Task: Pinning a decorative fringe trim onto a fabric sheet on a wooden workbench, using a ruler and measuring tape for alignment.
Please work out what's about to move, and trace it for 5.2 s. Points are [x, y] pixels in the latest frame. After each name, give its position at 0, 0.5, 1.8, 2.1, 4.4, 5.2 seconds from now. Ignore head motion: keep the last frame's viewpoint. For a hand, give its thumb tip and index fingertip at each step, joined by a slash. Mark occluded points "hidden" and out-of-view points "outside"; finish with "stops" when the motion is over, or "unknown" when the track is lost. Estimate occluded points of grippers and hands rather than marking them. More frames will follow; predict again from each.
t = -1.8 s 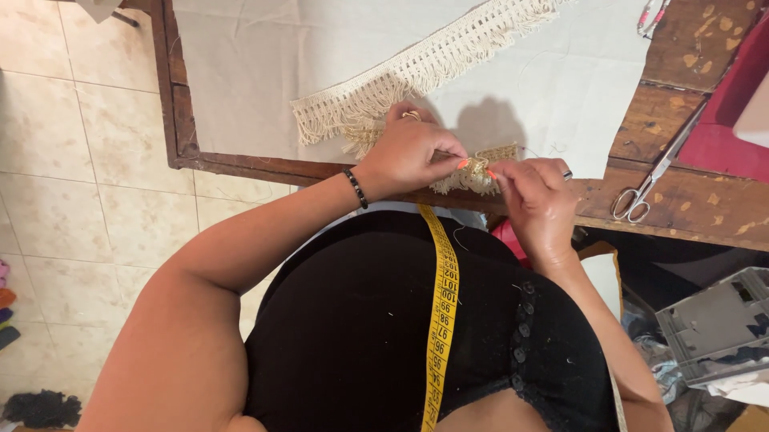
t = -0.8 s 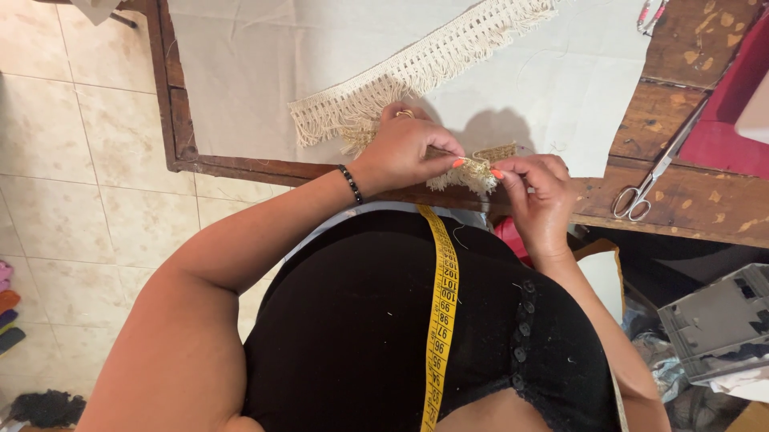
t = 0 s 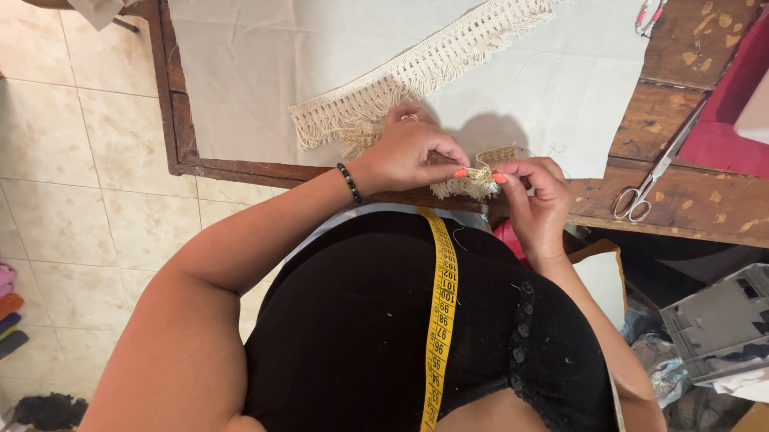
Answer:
cream fringe trim with gold braid: [463, 186] [462, 190] [455, 195] [445, 197] [392, 168] [384, 167]
left hand: [462, 173]/[465, 164] [463, 175]/[471, 170] [468, 178]/[474, 175] [456, 184]/[459, 179] [380, 171]/[377, 174] [367, 164]/[377, 162]
right hand: [496, 170]/[499, 169] [497, 171]/[499, 170] [473, 187]/[503, 160] [468, 195]/[486, 170] unknown

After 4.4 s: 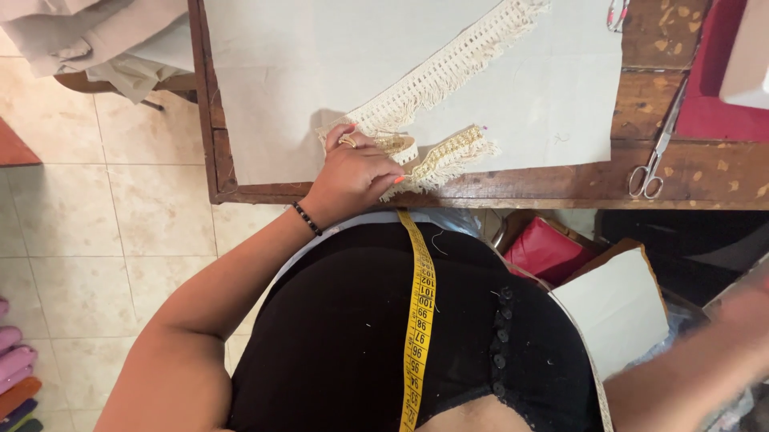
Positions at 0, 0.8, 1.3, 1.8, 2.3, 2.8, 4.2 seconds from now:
cream fringe trim with gold braid: [411, 170] [404, 170] [474, 183] [524, 154] [511, 152] [481, 168] [509, 177]
left hand: [400, 174]/[398, 178] [389, 166]/[398, 164] [474, 171]/[469, 170] [509, 152]/[494, 151] [456, 140]/[439, 150] [412, 157]/[393, 150] [508, 158]/[491, 176]

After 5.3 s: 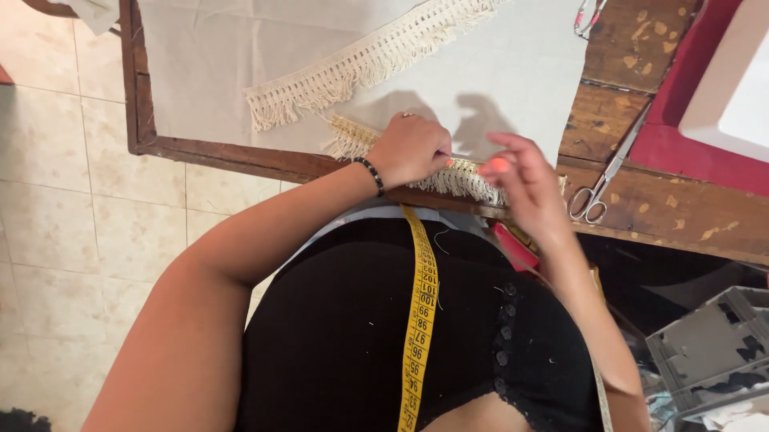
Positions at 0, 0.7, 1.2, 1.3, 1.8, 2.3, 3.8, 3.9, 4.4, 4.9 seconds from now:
left hand: [445, 155]/[434, 169] [444, 152]/[436, 166] [447, 157]/[441, 167] [452, 160]/[447, 167] [452, 158]/[456, 163] [457, 160]/[470, 161] [444, 163]/[437, 174] [441, 160]/[437, 171] [443, 162]/[449, 163] [454, 162]/[461, 162]
right hand: [505, 160]/[497, 139] [471, 168]/[475, 163] [468, 167]/[472, 165] [467, 168]/[472, 166] [475, 167]/[476, 164] [478, 167]/[481, 165] [469, 167]/[471, 164] [469, 166]/[472, 163] [471, 166]/[475, 163] [477, 167]/[478, 155]

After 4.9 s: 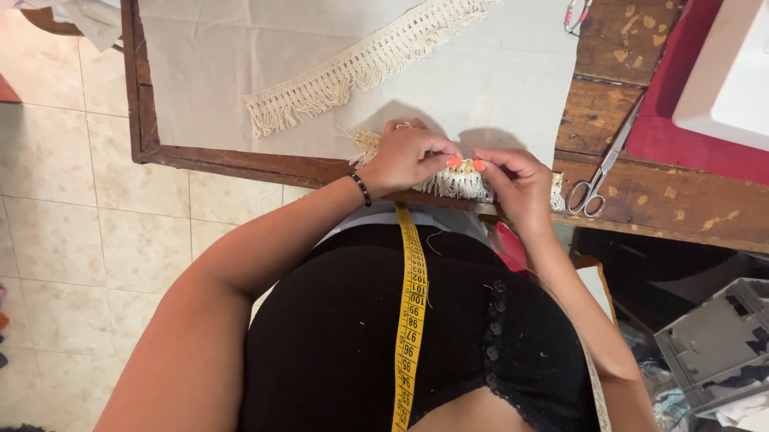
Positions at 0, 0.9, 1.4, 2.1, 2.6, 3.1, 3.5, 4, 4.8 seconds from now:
cream fringe trim with gold braid: [457, 178] [443, 172] [446, 176] [449, 176] [447, 181] [408, 187] [363, 153] [347, 157] [349, 157]
left hand: [451, 160]/[458, 160] [419, 145]/[404, 171] [419, 160]/[416, 162] [430, 160]/[429, 170] [428, 167]/[429, 165] [365, 168]/[353, 175] [328, 136]/[313, 133] [333, 128]/[327, 133] [328, 137]/[332, 140]
right hand: [473, 163]/[474, 152] [733, 197]/[727, 222] unknown

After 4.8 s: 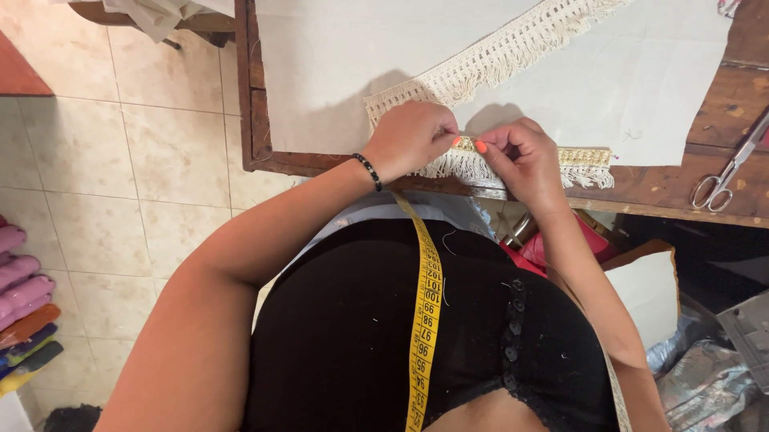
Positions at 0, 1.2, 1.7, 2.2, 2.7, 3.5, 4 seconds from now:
left hand: [449, 139]/[450, 141] [447, 137]/[443, 148] [454, 138]/[447, 152] [456, 137]/[456, 144] [474, 135]/[481, 140] [453, 137]/[456, 141] [460, 140]/[462, 144]

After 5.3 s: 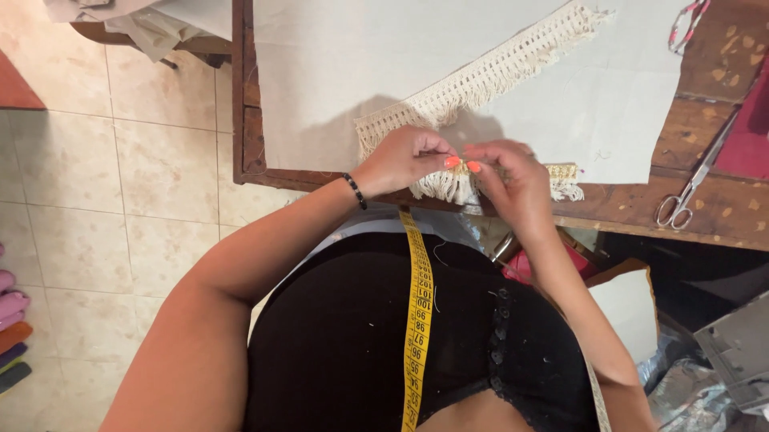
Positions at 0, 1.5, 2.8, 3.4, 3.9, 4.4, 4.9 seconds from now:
cream fringe trim with gold braid: [457, 180] [444, 172] [425, 168] [431, 171] [425, 173] stops
left hand: [452, 161]/[457, 163] [414, 151]/[410, 162] [407, 160]/[393, 148] [402, 154]/[399, 155] [399, 153]/[400, 156] [402, 156]/[404, 161] [401, 159]/[407, 160]
right hand: [466, 164]/[465, 154] [753, 242]/[747, 248] [423, 158]/[433, 141] [443, 153]/[435, 135] [424, 163]/[425, 158] stops

